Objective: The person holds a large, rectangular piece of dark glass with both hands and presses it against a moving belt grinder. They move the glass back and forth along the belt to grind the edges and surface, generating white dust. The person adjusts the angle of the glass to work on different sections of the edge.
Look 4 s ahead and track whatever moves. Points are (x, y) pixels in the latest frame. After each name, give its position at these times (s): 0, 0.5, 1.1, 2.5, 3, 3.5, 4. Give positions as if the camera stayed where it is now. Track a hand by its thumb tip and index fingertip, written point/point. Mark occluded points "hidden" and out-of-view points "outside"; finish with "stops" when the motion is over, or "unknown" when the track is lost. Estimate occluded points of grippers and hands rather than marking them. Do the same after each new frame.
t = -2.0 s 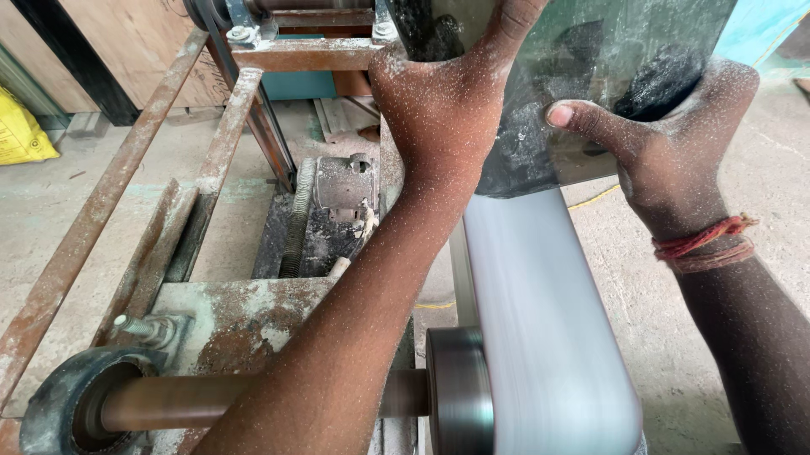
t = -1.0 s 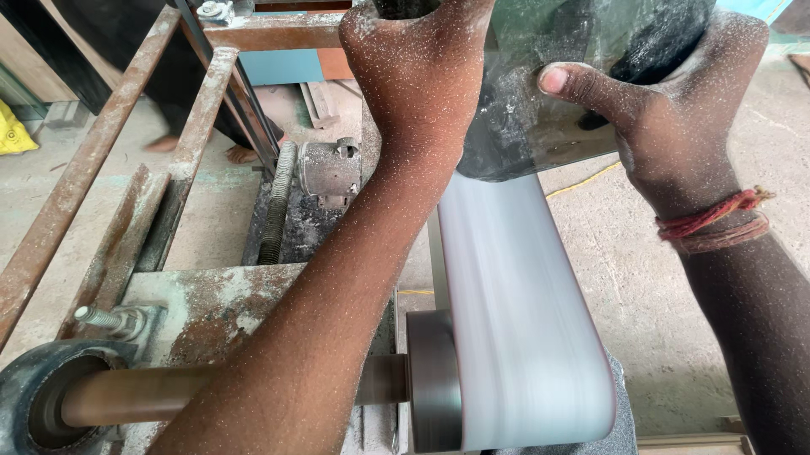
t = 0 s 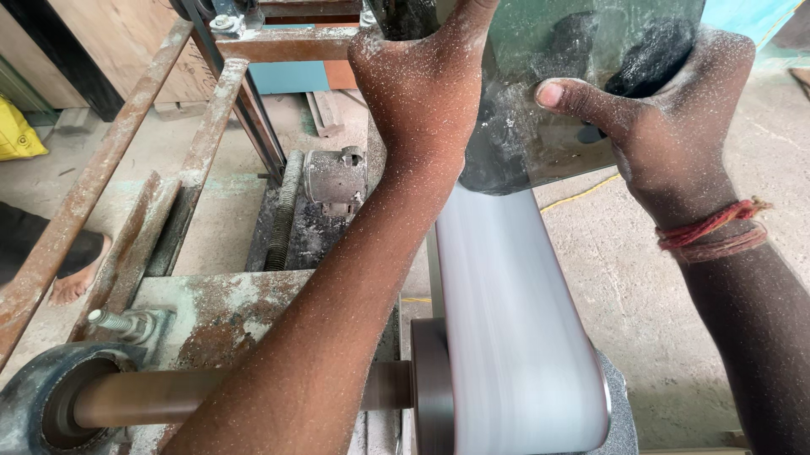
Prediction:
dark tinted glass sheet: (547, 45) (542, 46) (527, 40) (530, 26) (526, 30) (527, 28) (517, 35)
left hand: outside/(463, 61) outside/(458, 31) outside/(426, 2) outside/(421, 9) outside/(432, 38) outside/(441, 30) outside/(411, 11)
right hand: (546, 93)/(587, 47) (548, 95)/(582, 50) (542, 97)/(584, 52) (543, 98)/(569, 75) (528, 91)/(561, 69) (537, 92)/(564, 66) (524, 96)/(555, 70)

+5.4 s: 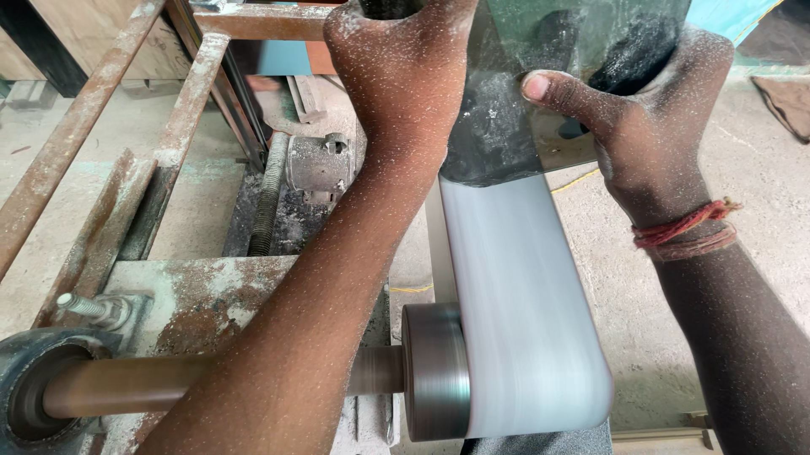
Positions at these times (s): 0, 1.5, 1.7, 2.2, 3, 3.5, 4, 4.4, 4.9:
dark tinted glass sheet: (532, 40) (542, 9) outside outside outside outside outside outside outside
left hand: outside/(433, 27) outside outside outside outside outside outside outside/(491, 31) outside/(487, 49)
right hand: (538, 92)/(597, 41) (546, 82)/(574, 52) (539, 85)/(570, 62) (541, 87)/(567, 71) (541, 86)/(569, 84) (547, 89)/(572, 97) (549, 91)/(570, 99) (552, 95)/(568, 87) (550, 97)/(568, 95)

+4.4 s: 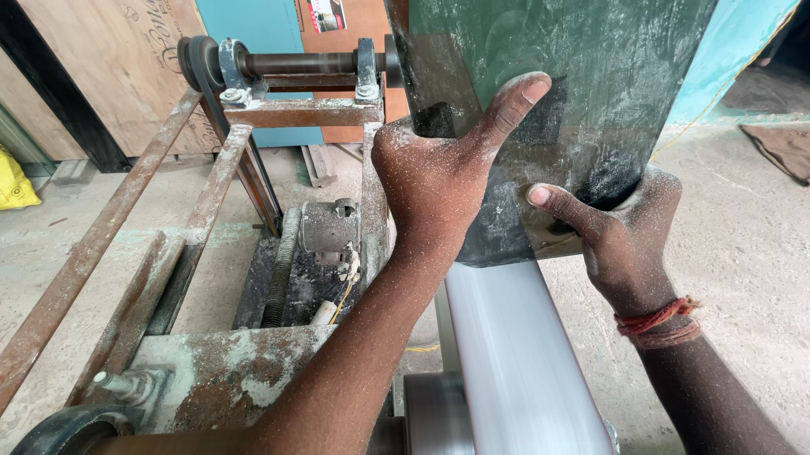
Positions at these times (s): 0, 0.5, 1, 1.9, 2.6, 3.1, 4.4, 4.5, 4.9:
dark tinted glass sheet: (549, 88) (555, 90) (560, 88) (521, 85) (498, 85) (500, 86) (538, 85) (545, 84) (562, 81)
left hand: (517, 104)/(480, 145) (524, 102)/(477, 159) (529, 100)/(477, 159) (510, 96)/(472, 85) (488, 98)/(435, 75) (491, 97)/(436, 78) (519, 106)/(481, 93) (521, 107)/(487, 101) (524, 127)/(484, 152)

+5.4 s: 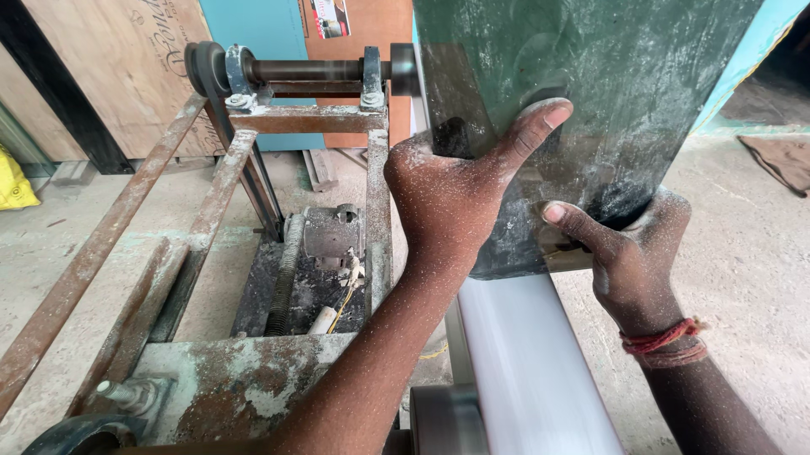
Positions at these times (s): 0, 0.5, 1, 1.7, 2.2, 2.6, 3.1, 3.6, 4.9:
left hand: (553, 124)/(509, 129) (557, 117)/(512, 137) (547, 124)/(511, 151) (530, 130)/(494, 158) (531, 129)/(508, 140) (536, 129)/(512, 136) (538, 121)/(505, 141) (538, 125)/(503, 162) (519, 135)/(501, 155)

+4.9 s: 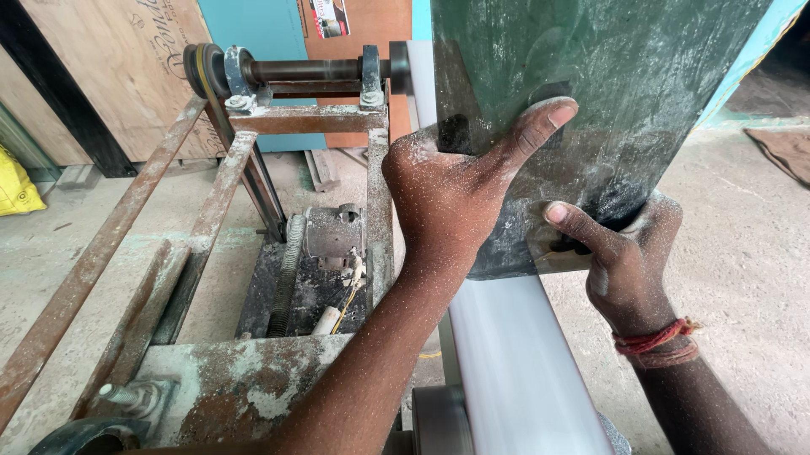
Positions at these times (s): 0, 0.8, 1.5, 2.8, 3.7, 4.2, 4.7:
dark tinted glass sheet: (585, 101) (572, 102) (576, 101) (574, 99) (556, 100) (557, 97) (524, 96)
left hand: (517, 133)/(499, 153) (512, 132)/(517, 117) (519, 128)/(517, 124) (527, 130)/(509, 144) (535, 113)/(496, 173) (536, 110)/(511, 122) (513, 119)/(476, 113)

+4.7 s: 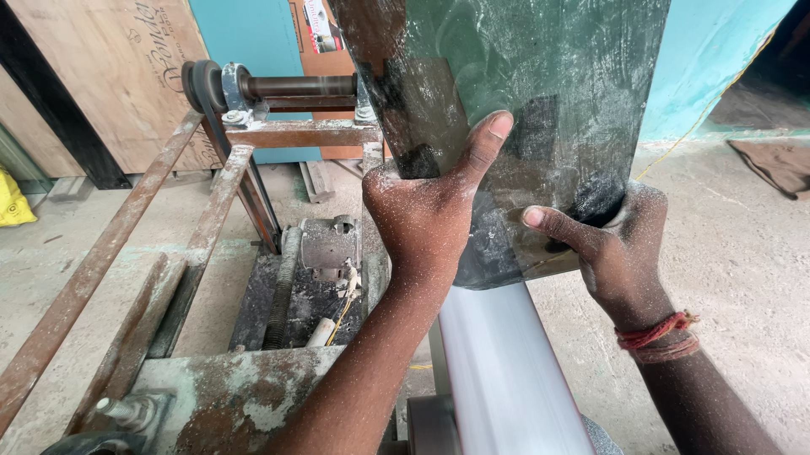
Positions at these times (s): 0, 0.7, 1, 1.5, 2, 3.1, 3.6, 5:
dark tinted glass sheet: (511, 111) (491, 113) (470, 115) (376, 105) (343, 112) (325, 134) (345, 120) (429, 113)
left hand: (501, 133)/(466, 127) (489, 132)/(446, 120) (473, 132)/(413, 118) (381, 147)/(362, 148) (359, 164)/(349, 172) (339, 185)/(356, 222) (358, 169)/(347, 166) (425, 140)/(408, 142)
right hand: (532, 215)/(546, 210) (533, 216)/(550, 209) (528, 215)/(548, 197) (493, 223)/(526, 196) (479, 225)/(517, 200) (467, 228)/(516, 199) (479, 223)/(522, 187) (508, 218)/(539, 189)

